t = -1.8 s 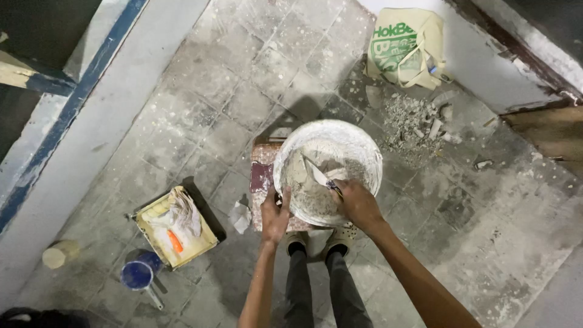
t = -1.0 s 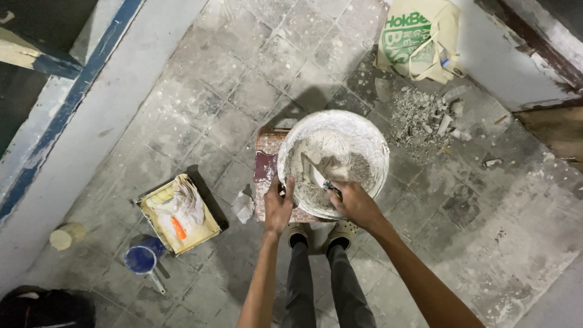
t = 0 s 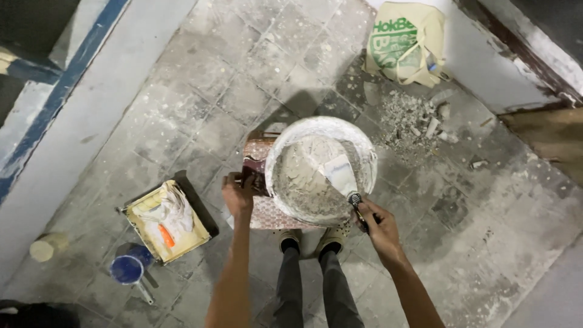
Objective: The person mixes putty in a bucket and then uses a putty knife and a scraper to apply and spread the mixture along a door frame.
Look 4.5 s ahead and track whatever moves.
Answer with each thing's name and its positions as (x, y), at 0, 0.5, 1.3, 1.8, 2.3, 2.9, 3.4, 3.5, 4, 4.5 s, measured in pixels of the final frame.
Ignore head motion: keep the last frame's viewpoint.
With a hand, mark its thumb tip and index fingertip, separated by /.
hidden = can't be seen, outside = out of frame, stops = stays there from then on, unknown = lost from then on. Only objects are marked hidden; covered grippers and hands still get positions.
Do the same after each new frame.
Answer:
putty knife with black and yellow handle: (351, 192) (366, 201) (465, 234) outside outside outside hidden outside outside outside
maroon plastic scraper: (254, 176) (268, 186) (449, 256) hidden hidden hidden hidden hidden hidden hidden
left hand: (251, 177)/(241, 175) (255, 197)/(249, 198) (371, 209)/(362, 193) outside outside outside outside outside outside outside
right hand: (361, 204)/(352, 197) (375, 213)/(362, 223) (474, 260)/(461, 240) outside outside outside outside outside outside outside

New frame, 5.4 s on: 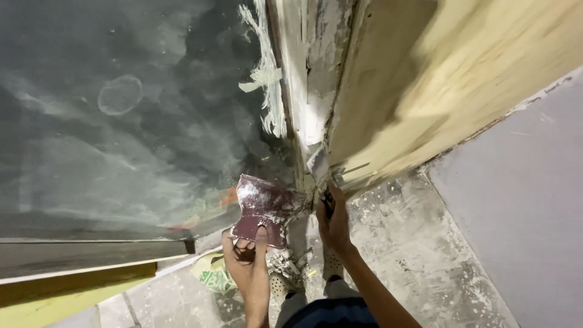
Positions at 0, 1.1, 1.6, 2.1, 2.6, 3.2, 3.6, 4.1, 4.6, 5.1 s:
putty knife with black and yellow handle: (322, 182) (325, 180) (330, 185) (333, 184) (335, 210) (308, 250) (300, 266) (322, 248) (319, 240) (352, 211)
maroon plastic scraper: (266, 210) (284, 208) (283, 209) (282, 208) (262, 235) (263, 256) (255, 259) (261, 242) (293, 231) (281, 227)
left hand: (262, 230)/(251, 228) (282, 229)/(271, 229) (280, 229)/(270, 231) (278, 229)/(269, 229) (261, 255)/(251, 257) (256, 279)/(244, 269) (242, 280)/(233, 263) (255, 265)/(248, 259) (294, 253)/(289, 246) (279, 250)/(273, 248)
right hand: (322, 203)/(331, 183) (328, 204)/(338, 183) (333, 205)/(337, 183) (335, 202)/(340, 179) (351, 227)/(336, 212) (327, 263)/(314, 257) (320, 278)/(310, 269) (331, 271)/(323, 258) (326, 257)/(319, 246) (347, 231)/(341, 228)

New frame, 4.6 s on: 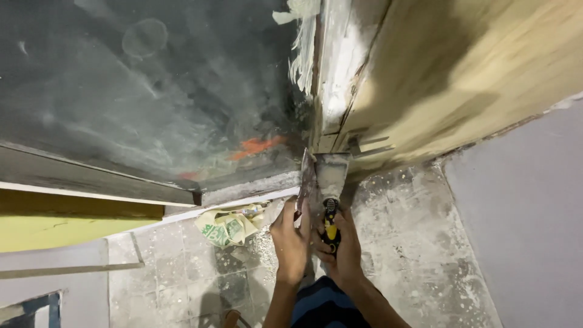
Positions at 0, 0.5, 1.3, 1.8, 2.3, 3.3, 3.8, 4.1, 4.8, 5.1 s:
putty knife with black and yellow handle: (331, 198) (369, 175) (350, 151) (350, 145) (347, 142) (355, 145) (353, 152) (350, 170) (322, 194) (317, 199)
maroon plastic scraper: (306, 184) (294, 179) (280, 152) (283, 152) (294, 147) (308, 157) (297, 162) (301, 175) (274, 179) (277, 178)
left hand: (304, 205)/(301, 198) (290, 201)/(283, 198) (275, 169)/(266, 166) (272, 167)/(260, 157) (286, 166)/(277, 163) (303, 176)/(293, 180) (291, 181)/(284, 180) (284, 192)/(275, 185) (258, 191)/(252, 185) (263, 187)/(258, 183)
right hand: (336, 214)/(329, 204) (361, 193)/(355, 190) (345, 160)/(355, 150) (345, 158)/(358, 149) (343, 158)/(355, 144) (356, 166)/(364, 148) (352, 171)/(364, 156) (337, 189)/(346, 180) (323, 217)/(328, 210) (320, 223)/(322, 208)

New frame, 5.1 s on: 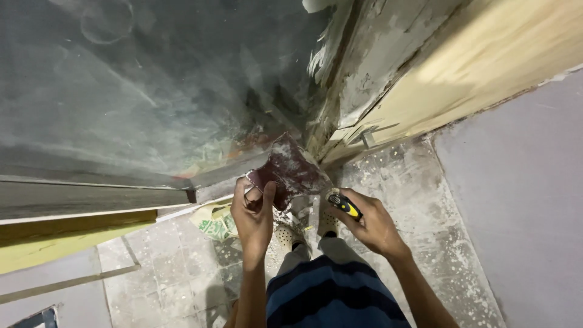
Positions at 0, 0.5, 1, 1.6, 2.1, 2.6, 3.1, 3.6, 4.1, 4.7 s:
putty knife with black and yellow handle: (326, 190) (356, 177) (327, 177) (321, 181) (349, 140) (343, 117) (344, 129) stops
maroon plastic scraper: (286, 172) (273, 163) (294, 164) (294, 170) (272, 155) (271, 158) (272, 150) (277, 154) (291, 159) (295, 169)
left hand: (272, 183)/(266, 179) (272, 181)/(262, 180) (296, 183)/(288, 180) (296, 189)/(292, 187) (276, 173)/(270, 175) (273, 176)/(268, 183) (273, 168)/(268, 175) (276, 172)/(270, 177) (293, 177)/(288, 180) (297, 190)/(292, 193)
right hand: (332, 213)/(332, 197) (354, 195)/(351, 192) (325, 194)/(320, 194) (328, 197)/(318, 195) (346, 159)/(354, 141) (337, 133)/(357, 116) (339, 145)/(369, 137) (341, 145)/(358, 131) (349, 149)/(362, 132) (352, 146)/(361, 131)

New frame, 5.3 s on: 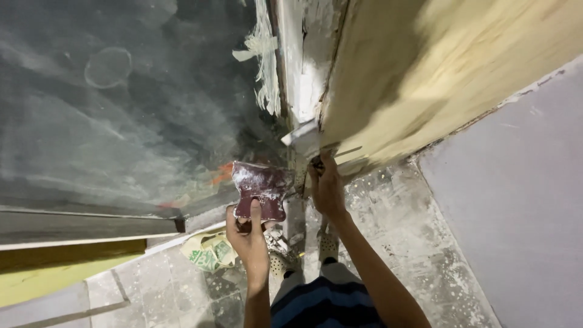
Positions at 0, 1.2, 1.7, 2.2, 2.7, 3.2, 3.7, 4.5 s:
putty knife with black and yellow handle: (311, 154) (315, 152) (313, 188) (312, 199) (302, 203) (314, 203) (288, 207) (309, 173)
maroon plastic scraper: (261, 190) (261, 184) (268, 204) (263, 209) (253, 209) (244, 202) (256, 192) (244, 185)
left hand: (255, 206)/(254, 205) (253, 200)/(254, 201) (258, 221)/(258, 219) (251, 224)/(252, 226) (241, 224)/(228, 214) (233, 217)/(231, 217) (254, 207)/(251, 202) (242, 202)/(241, 200)
right hand: (312, 166)/(320, 152) (316, 169)/(328, 152) (311, 210)/(321, 186) (312, 220)/(320, 195) (306, 226)/(313, 202) (311, 221)/(321, 200) (285, 223)/(294, 208) (303, 192)/(309, 174)

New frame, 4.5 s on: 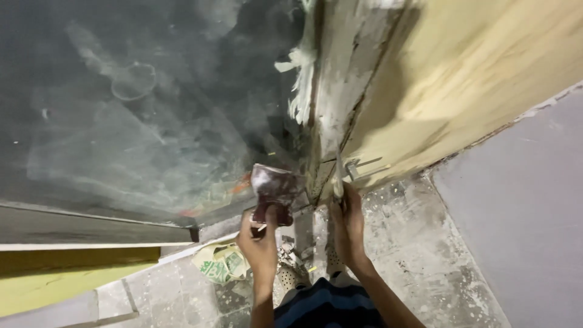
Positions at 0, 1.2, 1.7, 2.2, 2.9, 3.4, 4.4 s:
putty knife with black and yellow handle: (339, 182) (336, 165) (342, 156) (339, 164) (337, 163) (342, 162) (323, 186)
left hand: (272, 209)/(270, 208) (265, 205)/(261, 208) (260, 204)/(254, 201) (269, 202)/(266, 204) (277, 206)/(274, 206) (278, 204)/(275, 205) (267, 218)/(262, 213)
right hand: (333, 201)/(338, 183) (331, 176)/(351, 163) (337, 173)/(349, 158) (337, 179)/(349, 164) (337, 181)/(346, 162) (341, 179)/(347, 160) (324, 210)/(338, 188)

